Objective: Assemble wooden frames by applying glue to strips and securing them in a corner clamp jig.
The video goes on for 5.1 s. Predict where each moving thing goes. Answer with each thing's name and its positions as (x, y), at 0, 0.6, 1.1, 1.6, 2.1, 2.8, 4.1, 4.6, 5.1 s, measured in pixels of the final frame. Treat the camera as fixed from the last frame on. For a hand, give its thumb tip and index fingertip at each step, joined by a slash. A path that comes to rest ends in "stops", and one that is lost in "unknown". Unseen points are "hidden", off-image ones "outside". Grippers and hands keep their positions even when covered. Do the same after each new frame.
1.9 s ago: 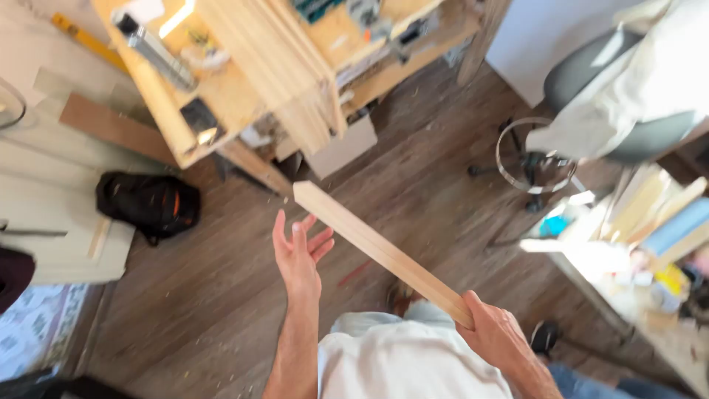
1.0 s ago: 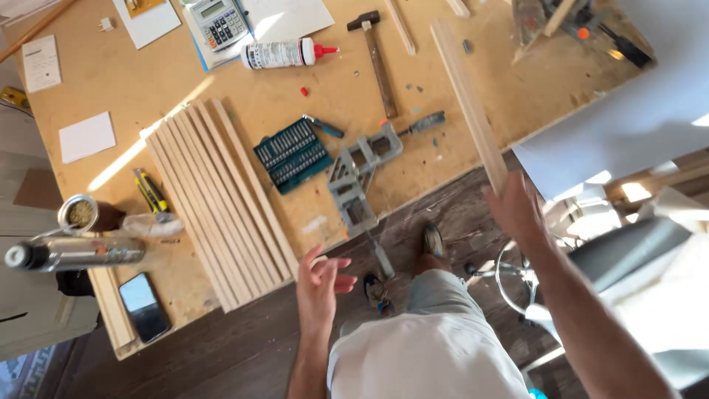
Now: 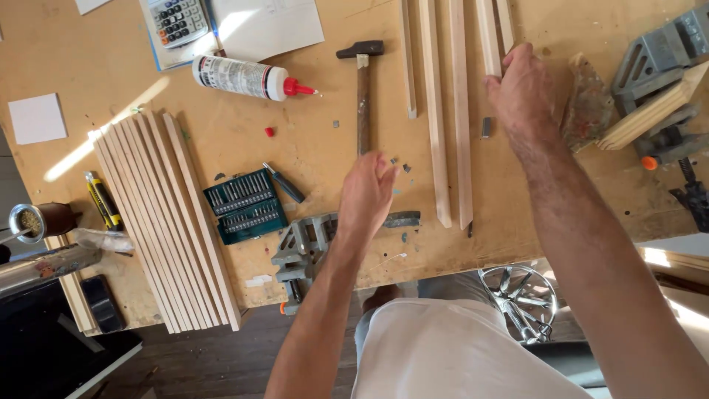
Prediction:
short mitered wooden strip: (408, 55) (388, 39) (217, 205) (378, 356) (338, 334) (342, 370) (268, 326) (277, 333) (298, 330)
short mitered wooden strip: (487, 35) (545, 66) (630, 27) (439, 318) (366, 299) (392, 269) (275, 300) (282, 317) (300, 319)
left hand: (395, 168)/(384, 155) (366, 104)/(360, 107) (119, 255)/(45, 280) (334, 307)/(296, 273) (264, 308)/(224, 288) (280, 327)/(236, 306) (169, 323)/(147, 324) (180, 333)/(165, 323) (203, 328)/(177, 325)
right hand: (487, 82)/(510, 63) (563, 133)/(568, 122) outside (352, 272)/(356, 257) (384, 339)/(382, 312) (365, 318)/(343, 280) (396, 322)/(376, 310) (386, 355)/(377, 340) (394, 367)/(382, 324)

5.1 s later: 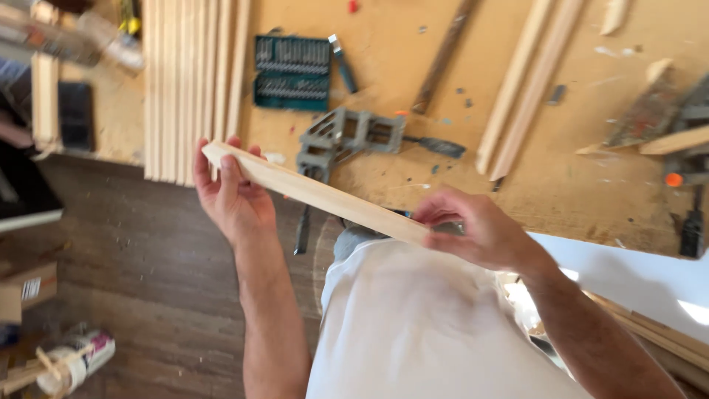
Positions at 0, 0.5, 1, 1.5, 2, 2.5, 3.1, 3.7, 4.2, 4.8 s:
short mitered wooden strip: (321, 197) (364, 181) (484, 208) (548, 170) stops
short mitered wooden strip: (326, 190) (632, 5) (650, 64) (670, 239) (493, 173) (439, 194) (404, 220) (348, 174) (346, 187) (354, 180)
short mitered wooden strip: (615, 17) (629, 23) (644, 30) (648, 210) (490, 138) (376, 208) (380, 235) (336, 188) (338, 199) (345, 192)
left hand: (228, 156)/(199, 142) (301, 127)/(268, 108) (480, 125)/(465, 94) (594, 111)/(592, 82) (505, 121)/(497, 99) (359, 156)/(317, 100) (363, 167)/(331, 120) (271, 115)/(233, 97) (252, 123)/(232, 103) (269, 122)/(234, 97)
right hand: (424, 244)/(420, 209) (589, 47)/(616, 39) (623, 45)/(630, 50) (587, 268)/(589, 265) (476, 247)/(478, 239) (451, 253)/(442, 242) (426, 253)/(418, 258) (464, 237)/(438, 215) (438, 277)/(440, 246) (441, 256)/(436, 224)

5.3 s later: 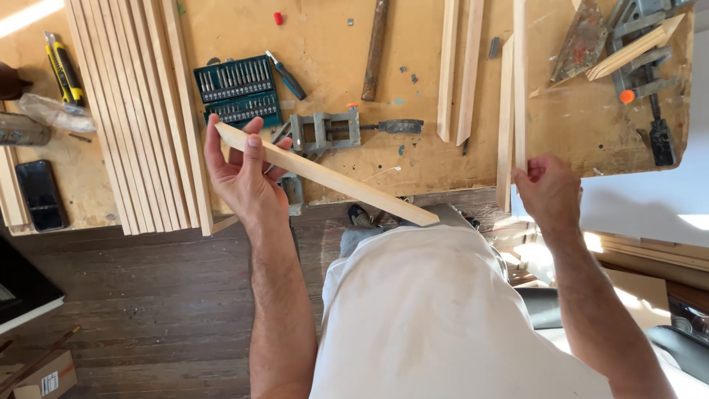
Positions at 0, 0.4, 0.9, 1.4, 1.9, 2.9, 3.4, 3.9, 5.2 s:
short mitered wooden strip: (505, 124) (503, 114) (504, 107) (512, 102) (496, 81) (448, 31) hidden hidden hidden
short mitered wooden strip: (521, 89) (523, 101) (527, 95) (527, 94) (515, 51) (440, 26) hidden hidden hidden
short mitered wooden strip: (327, 177) (377, 163) (474, 8) hidden hidden hidden hidden hidden hidden
batch of wooden strips: (140, 113) (140, 113) (140, 113) (140, 113) (140, 113) (140, 113) (140, 113) (156, 159) (147, 173)
left hand: (253, 134)/(214, 116) (321, 106)/(280, 79) outside outside (405, 179)/(399, 162) (229, 255)/(228, 238) (153, 244)/(139, 240) (140, 238)/(119, 228) (167, 235)/(150, 227)
right hand: (513, 170)/(527, 168) (501, 174)/(511, 172) (489, 179)/(506, 176) (500, 176)/(510, 183) (486, 173)/(485, 169) (458, 99)/(472, 94) unknown

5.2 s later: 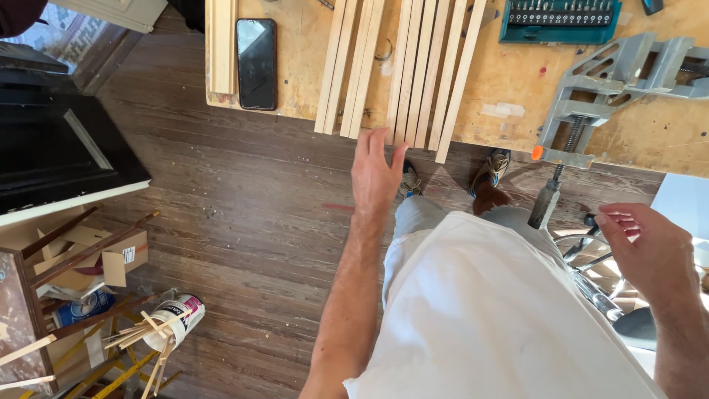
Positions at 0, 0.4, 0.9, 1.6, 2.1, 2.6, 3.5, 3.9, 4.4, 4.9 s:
batch of wooden strips: (401, 61) (396, 67) (392, 71) (401, 40) (406, 23) outside outside stops
left hand: (404, 145)/(387, 130) (396, 143)/(386, 134) (424, 149)/(407, 136) (453, 160)/(442, 126) (454, 155)/(441, 136) (426, 152)/(420, 131) (467, 174)/(444, 165) (503, 173)/(482, 161) (548, 158)/(533, 140) (592, 136)/(592, 120)
right hand: (603, 219)/(603, 212) (605, 219)/(606, 210) (601, 222)/(600, 213) (599, 222)/(595, 211) (592, 221)/(588, 212) (609, 216)/(608, 206) outside outside outside outside

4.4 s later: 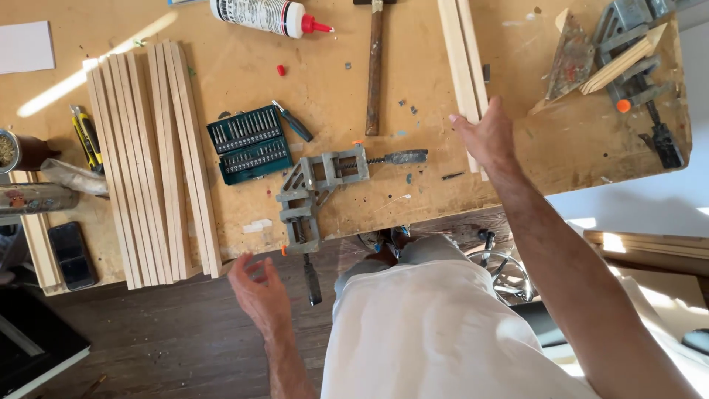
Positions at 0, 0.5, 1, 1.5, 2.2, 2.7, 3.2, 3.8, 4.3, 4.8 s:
long mitered wooden strip: (459, 78) (452, 65) (452, 65) (452, 65) (452, 65) (436, 62) (474, 22) (558, 21) (598, 57) (604, 26)
long mitered wooden strip: (472, 83) (472, 56) stops
short mitered wooden strip: (456, 61) (461, 81) (461, 81) (461, 81) (452, 80) (445, 79) (468, 62) (484, 108) (424, 108) (359, 124)
short mitered wooden strip: (473, 58) (479, 76) (481, 64) stops
left hand: (267, 261)/(247, 255) (290, 236)/(279, 228) (413, 180)/(411, 176) (459, 182)/(457, 179) (439, 175)/(437, 172) (428, 178)/(428, 175) (456, 159)/(440, 132) (457, 185)/(441, 177) (420, 181)/(417, 170) (397, 176)/(387, 168)
right hand: (452, 115)/(491, 102) (478, 125)/(496, 120) (522, 128)/(521, 120) (483, 77)/(487, 66) (453, 100)/(476, 98) (431, 102)/(449, 117) (444, 133)/(432, 129) (511, 88)/(492, 63) (616, 30)/(592, 23) unknown

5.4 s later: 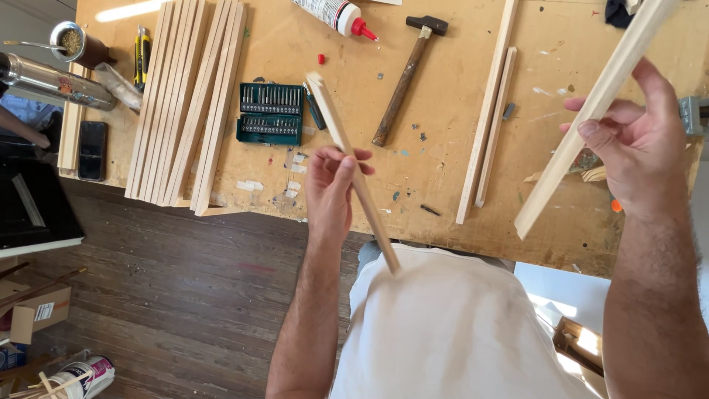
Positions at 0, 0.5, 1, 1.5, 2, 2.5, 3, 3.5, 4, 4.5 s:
long mitered wooden strip: (604, 98) (571, 108) (600, 145) (515, 88) (475, 80) (398, 207) (407, 233) stops
short mitered wooden strip: (352, 172) (360, 149) (340, 149) (351, 144) (365, 122) (403, 192) (416, 216) stops
left hand: (349, 159)/(344, 157) (369, 151)/(369, 133) (346, 151)/(340, 129) (357, 148)/(353, 123) (374, 129)/(370, 103) (413, 206)/(411, 179) (421, 230)/(421, 209) (422, 231)/(423, 216) (419, 230)/(423, 216) (419, 227)/(430, 217)
right hand: (584, 121)/(631, 59) (545, 124)/(555, 110) (628, 54)/(615, 50) (446, 155)/(442, 138) (419, 157)/(426, 138) (417, 215)/(416, 202) (438, 201)/(437, 198) stops

